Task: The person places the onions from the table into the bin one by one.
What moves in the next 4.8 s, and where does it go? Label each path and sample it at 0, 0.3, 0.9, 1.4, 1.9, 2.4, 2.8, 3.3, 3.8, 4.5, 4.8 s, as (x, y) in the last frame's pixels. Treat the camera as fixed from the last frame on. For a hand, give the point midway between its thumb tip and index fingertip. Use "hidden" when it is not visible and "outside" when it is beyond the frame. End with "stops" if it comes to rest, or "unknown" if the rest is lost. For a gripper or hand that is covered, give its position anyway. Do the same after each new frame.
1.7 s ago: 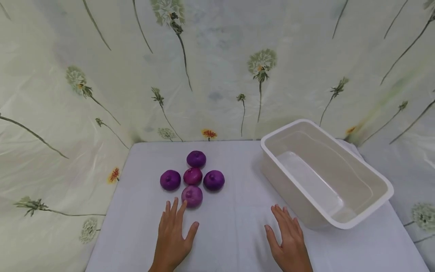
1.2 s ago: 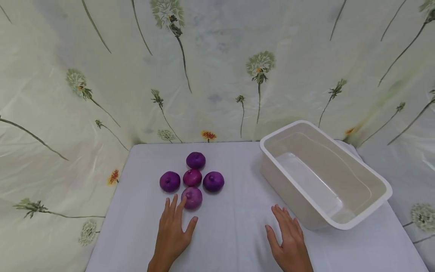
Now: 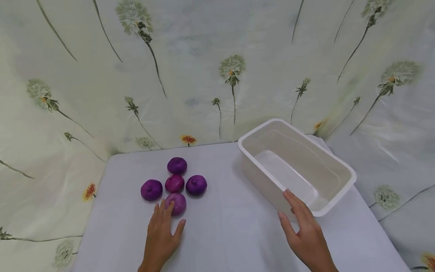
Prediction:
right hand: (288, 201) (305, 196) (333, 196) (329, 195) stops

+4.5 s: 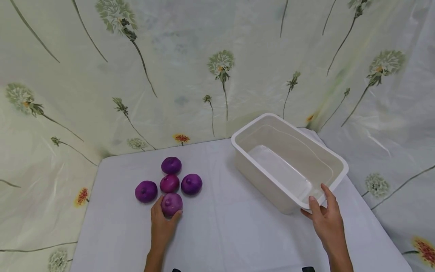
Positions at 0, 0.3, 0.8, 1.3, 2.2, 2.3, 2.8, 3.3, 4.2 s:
light purple onion: (172, 204) (172, 205) (170, 207) (172, 202) (197, 180) (200, 178) (220, 164) (242, 151) (275, 155)
left hand: (182, 201) (181, 201) (179, 203) (182, 199) (207, 178) (211, 175) (230, 161) (251, 149) (283, 152)

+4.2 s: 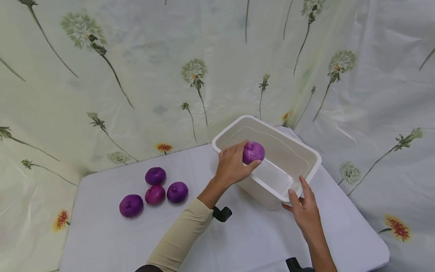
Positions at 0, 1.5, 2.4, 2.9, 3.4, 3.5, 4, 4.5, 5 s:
light purple onion: (253, 153) (248, 171) stops
left hand: (260, 150) (230, 161) (192, 179) (188, 186) stops

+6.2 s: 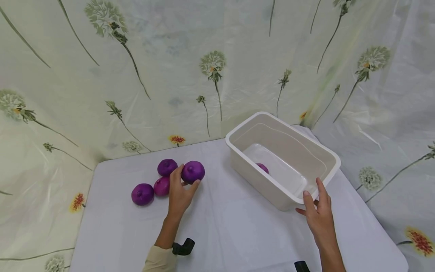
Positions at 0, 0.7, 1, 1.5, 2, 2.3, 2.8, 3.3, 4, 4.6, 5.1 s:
dark purple onion: (193, 172) (204, 162) (209, 159) (221, 153) (240, 149) (246, 148) (259, 150) (264, 153) (267, 154) (267, 156) (268, 159)
left hand: (201, 171) (211, 162) (216, 158) (227, 152) (245, 148) (252, 147) (264, 149) (269, 152) (273, 153) (272, 154) (273, 156)

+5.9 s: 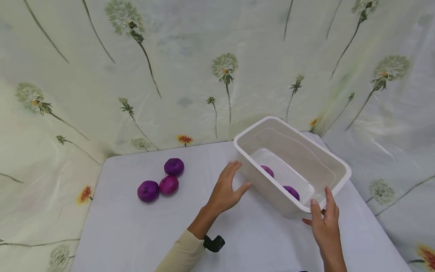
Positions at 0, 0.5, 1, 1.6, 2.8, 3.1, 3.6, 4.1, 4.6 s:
dark purple onion: (148, 191) (148, 191) (148, 191) (147, 192) (146, 191) (148, 187) (159, 178) (178, 170) (206, 158)
left hand: (253, 171) (212, 176) (171, 185) (157, 188) (156, 187) (158, 183) (169, 175) (189, 167) (215, 155)

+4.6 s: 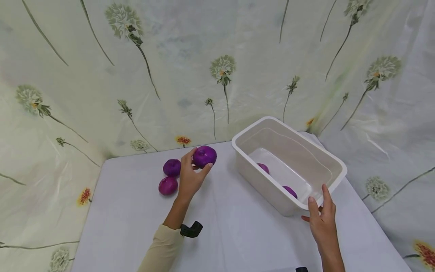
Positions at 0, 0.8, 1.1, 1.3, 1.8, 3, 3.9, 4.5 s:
dark purple onion: (205, 157) (246, 149) (256, 151) (265, 154) (276, 163) (276, 181) stops
left hand: (213, 155) (253, 148) (263, 149) (272, 152) (282, 160) (253, 164) (200, 171) (175, 178)

